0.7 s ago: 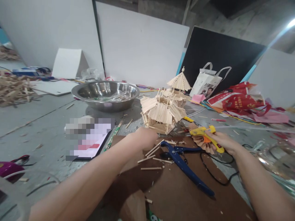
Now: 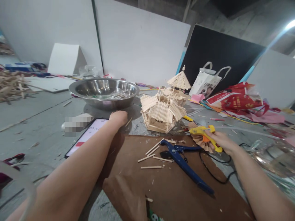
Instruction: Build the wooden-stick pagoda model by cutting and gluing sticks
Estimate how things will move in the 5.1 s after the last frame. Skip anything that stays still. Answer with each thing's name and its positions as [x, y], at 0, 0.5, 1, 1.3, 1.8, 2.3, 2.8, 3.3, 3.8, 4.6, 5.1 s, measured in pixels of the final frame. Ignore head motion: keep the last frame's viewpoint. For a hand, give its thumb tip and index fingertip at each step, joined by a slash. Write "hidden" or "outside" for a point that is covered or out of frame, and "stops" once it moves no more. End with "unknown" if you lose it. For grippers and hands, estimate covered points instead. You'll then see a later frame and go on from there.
thin wooden stick: [154, 147] [154, 147] [154, 147] [154, 147] [154, 147] [154, 147] [158, 143] [171, 131] stops
left hand: [125, 119]/[126, 118] [131, 119]/[128, 119] [128, 119]/[126, 120] [126, 116]/[125, 116] [129, 123]/[129, 122] [152, 146]/[152, 146] [152, 148]/[153, 148] [168, 143]/[171, 142] [175, 136]/[177, 135] stops
right hand: [204, 131]/[209, 144] [205, 130]/[211, 145] [204, 131]/[210, 145] [205, 131]/[210, 145] [205, 130]/[211, 145] [204, 131]/[207, 141] [203, 131]/[206, 139] [203, 130]/[205, 139] [202, 131]/[207, 141] [203, 130]/[208, 137] [177, 125]/[174, 126]

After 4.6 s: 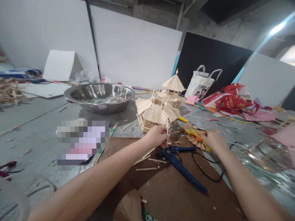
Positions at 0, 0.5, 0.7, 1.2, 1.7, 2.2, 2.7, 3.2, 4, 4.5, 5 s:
blue cutting pliers: [175, 160] [175, 160] [175, 160] [175, 160] [175, 160] [175, 160] [175, 160] [175, 160] [179, 143] [173, 150] [172, 151]
thin wooden stick: [167, 132] [168, 131] [167, 131] [167, 132] [167, 132] [169, 135] [175, 141] [168, 143] [154, 135] [164, 143] [166, 144]
left hand: [170, 136]/[171, 136] [170, 137]/[171, 137] [169, 136]/[171, 136] [169, 136]/[170, 137] [170, 136]/[171, 138] [172, 139]/[172, 141] [182, 147]/[180, 152] [171, 148]/[170, 158] [153, 146]/[153, 152] [163, 155]/[164, 160] [165, 159]/[168, 162]
right hand: [198, 131]/[203, 138] [171, 127]/[169, 128] [168, 126]/[167, 129] [167, 125]/[167, 129] [167, 124]/[166, 129] [168, 126]/[169, 131] [179, 137]/[178, 137] [178, 161]/[176, 142] [187, 156]/[182, 143] [181, 166]/[173, 149] [179, 168]/[172, 151]

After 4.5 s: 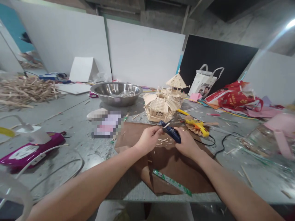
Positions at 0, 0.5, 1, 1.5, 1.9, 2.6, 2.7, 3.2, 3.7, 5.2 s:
blue cutting pliers: [172, 133] [172, 134] [172, 134] [172, 134] [172, 135] [173, 135] [172, 135] [172, 135] [173, 139] [174, 133]
thin wooden stick: [165, 126] [167, 128] [167, 128] [166, 127] [167, 129] [167, 128] [167, 128] [167, 130] [169, 136] [166, 133]
left hand: [162, 129]/[164, 135] [164, 131]/[166, 136] [164, 131]/[166, 136] [163, 132]/[164, 136] [166, 133]/[163, 139] [166, 133]/[165, 139] [166, 132]/[165, 138] [167, 136]/[158, 141] [167, 142]/[157, 146] [164, 135]/[160, 142]
right hand: [178, 142]/[172, 130] [176, 143]/[171, 132] [176, 143]/[172, 133] [176, 142]/[172, 134] [175, 144]/[170, 131] [176, 143]/[172, 137] [176, 142]/[173, 136] [175, 144]/[170, 131] [175, 146]/[170, 136] [173, 134]/[171, 126]

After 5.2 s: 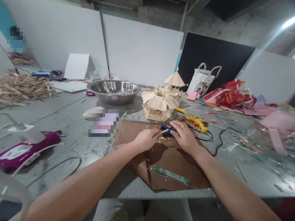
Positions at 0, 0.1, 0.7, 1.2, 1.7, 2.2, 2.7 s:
yellow hot glue gun: [197, 122] [197, 122] [197, 122] [197, 122] [195, 119] [193, 118] [194, 115]
thin wooden stick: [164, 131] [164, 133] [163, 137] [165, 129] [167, 120] [168, 112] [165, 113]
left hand: [162, 133]/[158, 140] [161, 135]/[158, 140] [161, 140]/[157, 141] [154, 130]/[152, 132] [172, 126]/[169, 127] [170, 114]/[168, 119] [167, 116]/[166, 121]
right hand: [171, 132]/[169, 124] [169, 134]/[165, 128] [166, 139]/[166, 142] [172, 130]/[168, 130] [175, 126]/[170, 113] [193, 116]/[198, 120] [196, 118]/[198, 122]

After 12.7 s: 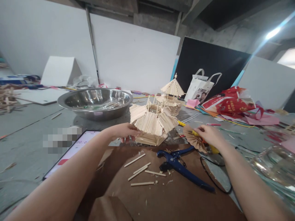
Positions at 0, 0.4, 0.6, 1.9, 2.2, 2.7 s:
yellow hot glue gun: [203, 138] [211, 145] stops
open-topped wooden-stick pagoda: [153, 123] [150, 124] [151, 124] [150, 124] [146, 135] [138, 152]
left hand: [143, 133]/[140, 137] [140, 135]/[135, 139] [141, 136]/[137, 139] [142, 131]/[137, 136] [140, 146]/[134, 151] [127, 173]/[124, 176]
right hand: [194, 129]/[197, 133] [192, 130]/[192, 132] [187, 131]/[187, 133] [147, 174]/[137, 162] [148, 176]/[146, 176] [176, 181]/[170, 181]

